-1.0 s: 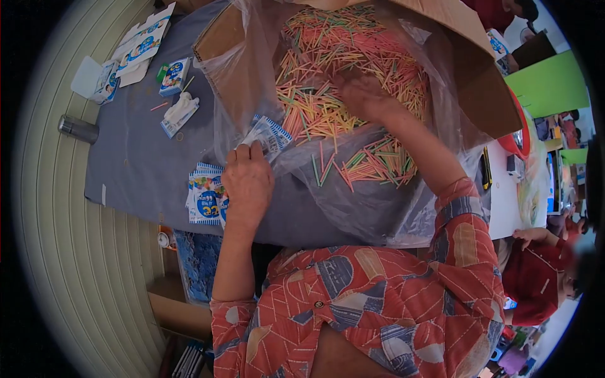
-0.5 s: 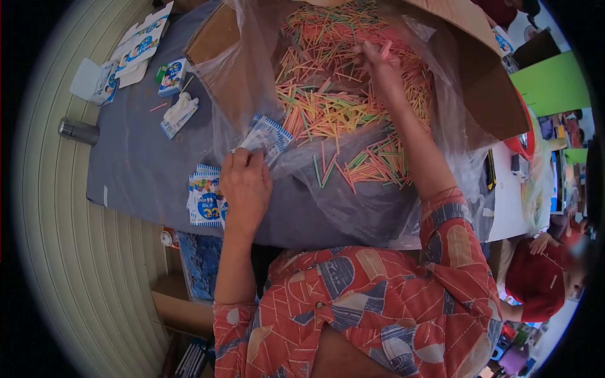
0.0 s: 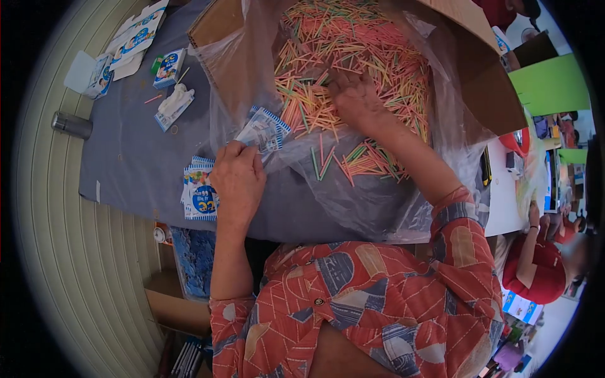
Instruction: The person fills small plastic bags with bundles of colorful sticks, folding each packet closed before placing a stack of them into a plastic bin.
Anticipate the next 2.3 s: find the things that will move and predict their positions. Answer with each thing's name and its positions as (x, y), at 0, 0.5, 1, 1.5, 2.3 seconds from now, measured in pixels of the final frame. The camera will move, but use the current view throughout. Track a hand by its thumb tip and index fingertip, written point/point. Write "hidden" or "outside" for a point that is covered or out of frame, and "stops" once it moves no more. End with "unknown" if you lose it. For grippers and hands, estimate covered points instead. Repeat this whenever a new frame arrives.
small blue and white plastic packet: (263, 132) (263, 132) (261, 132) (299, 121) (324, 106)
bundle of colorful sticks: (380, 52) (378, 58) (370, 61) (367, 72) (351, 76)
left hand: (255, 156)/(255, 150) (255, 154)/(253, 145) (251, 156)/(249, 148) (294, 140)/(287, 132) (319, 121)/(314, 109)
right hand: (346, 93)/(333, 80) (371, 63)/(364, 61) (349, 50)/(344, 55) (369, 44)/(351, 65) (333, 68)/(324, 89)

